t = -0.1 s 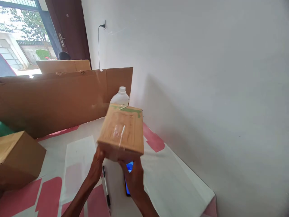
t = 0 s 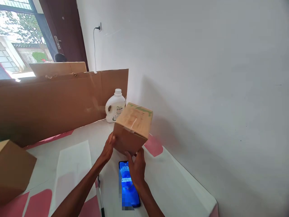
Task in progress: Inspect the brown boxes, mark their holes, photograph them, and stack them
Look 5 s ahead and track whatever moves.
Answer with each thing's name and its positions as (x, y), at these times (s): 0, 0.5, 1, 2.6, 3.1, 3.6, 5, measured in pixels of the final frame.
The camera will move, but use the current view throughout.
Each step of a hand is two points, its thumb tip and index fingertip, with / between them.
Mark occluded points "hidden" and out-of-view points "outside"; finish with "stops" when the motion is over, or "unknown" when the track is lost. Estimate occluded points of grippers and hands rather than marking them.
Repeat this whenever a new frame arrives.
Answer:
brown box with green print: (132, 128) (135, 112) (130, 118) stops
taped brown box with torn corner: (14, 170) (14, 170) (14, 170) (60, 181) (58, 199) (66, 201) outside
left hand: (114, 135)/(120, 132) (126, 114)/(127, 115) (112, 145)/(110, 143) outside/(29, 214) outside outside unknown
right hand: (128, 149)/(134, 141) (129, 129)/(135, 123) (124, 134)/(129, 132) outside/(68, 176) unknown

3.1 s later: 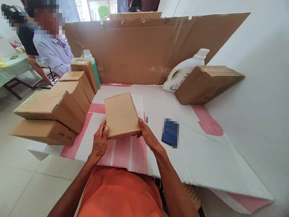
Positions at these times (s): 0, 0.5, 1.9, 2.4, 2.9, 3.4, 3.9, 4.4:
taped brown box with torn corner: (121, 116) (123, 120) (112, 153) (111, 157) (111, 154) (112, 151) (114, 151) (114, 150)
black and clear pen: (147, 121) (147, 121) (147, 121) (147, 121) (147, 121) (177, 134) (157, 144) (168, 139)
left hand: (107, 126)/(109, 120) (109, 128)/(108, 120) (111, 136)/(112, 125) (118, 141)/(111, 136) (118, 136)/(117, 132) (114, 121)/(115, 127) (114, 122)/(114, 131) (113, 123)/(115, 130)

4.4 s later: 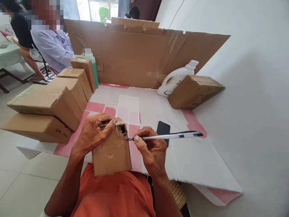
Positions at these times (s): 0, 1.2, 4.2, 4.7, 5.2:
taped brown box with torn corner: (111, 148) (108, 150) (106, 129) (116, 142) (115, 140)
black and clear pen: (165, 136) (147, 130) stops
black smartphone: (163, 131) (162, 133) (140, 121) stops
left hand: (115, 120)/(115, 127) (111, 126)/(114, 124) unknown
right hand: (136, 134)/(136, 141) (156, 136)/(160, 136) (119, 148)/(123, 130) (129, 135)/(115, 135) (115, 167)/(121, 144)

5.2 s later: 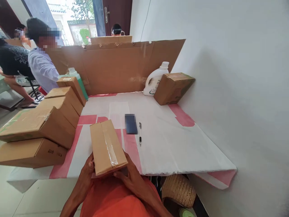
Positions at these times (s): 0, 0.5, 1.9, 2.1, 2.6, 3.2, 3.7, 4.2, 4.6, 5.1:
taped brown box with torn corner: (107, 148) (188, 115) (186, 101) stops
flat brown box with circled hole: (33, 153) (33, 153) (33, 153) (33, 153) (33, 153) (118, 129) (113, 130) (105, 135) (116, 127) (118, 137)
left hand: (91, 160)/(99, 150) (188, 128)/(172, 113) (169, 110)/(163, 109) (91, 132)/(79, 120) (15, 171)/(33, 158) (103, 148)/(103, 141) (104, 142)/(105, 136) (94, 142)/(91, 135) (95, 132)/(98, 127) (104, 130)/(103, 129)
right hand: (113, 177)/(116, 151) (200, 117)/(195, 124) (175, 110)/(173, 105) (128, 120)/(128, 120) (63, 170)/(67, 146) (122, 136)/(125, 124) (127, 132)/(126, 129) (118, 152)/(121, 131) (121, 138)/(129, 126) (127, 125)/(129, 124)

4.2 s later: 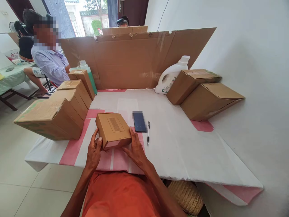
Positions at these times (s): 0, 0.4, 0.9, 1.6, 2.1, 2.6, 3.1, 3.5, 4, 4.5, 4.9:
flat brown box with circled hole: (113, 131) (126, 124) (126, 134) (120, 158) (121, 157) (117, 159) (119, 155) (123, 155) (127, 157) (127, 161) (126, 161)
black and clear pen: (149, 133) (149, 133) (149, 133) (149, 133) (149, 133) (149, 133) (149, 133) (149, 133) (156, 136) (143, 148) (140, 149)
left hand: (101, 136)/(99, 128) (103, 126)/(106, 121) (112, 126)/(111, 124) (119, 136)/(115, 128) (120, 136)/(120, 122) (116, 137)/(115, 127) (123, 139)/(119, 124) (120, 140)/(114, 128) (122, 150)/(114, 129) (123, 153)/(116, 130) (123, 153)/(116, 130)
right hand: (124, 148)/(128, 127) (130, 135)/(139, 123) (136, 123)/(138, 122) (123, 137)/(125, 132) (126, 137)/(128, 135) (121, 139)/(124, 136) (125, 137)/(128, 135) (156, 132)/(151, 130) (165, 134)/(159, 135) (127, 142)/(124, 142) (125, 145)/(122, 148)

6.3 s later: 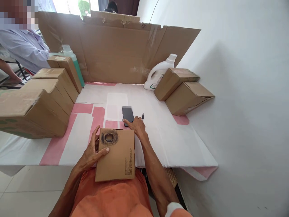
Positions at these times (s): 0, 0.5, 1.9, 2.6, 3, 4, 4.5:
flat brown box with circled hole: (116, 154) (113, 146) (109, 136) (107, 135) (107, 140) (195, 119) (198, 112)
black smartphone: (128, 116) (141, 122) hidden (130, 119) stops
left hand: (109, 146)/(98, 127) (104, 144)/(99, 132) (100, 133)/(97, 127) (89, 142)/(92, 135) (71, 142)/(85, 136) (177, 126)/(175, 113) (189, 124)/(177, 109)
right hand: (126, 121)/(133, 119) (137, 125)/(139, 124) unknown

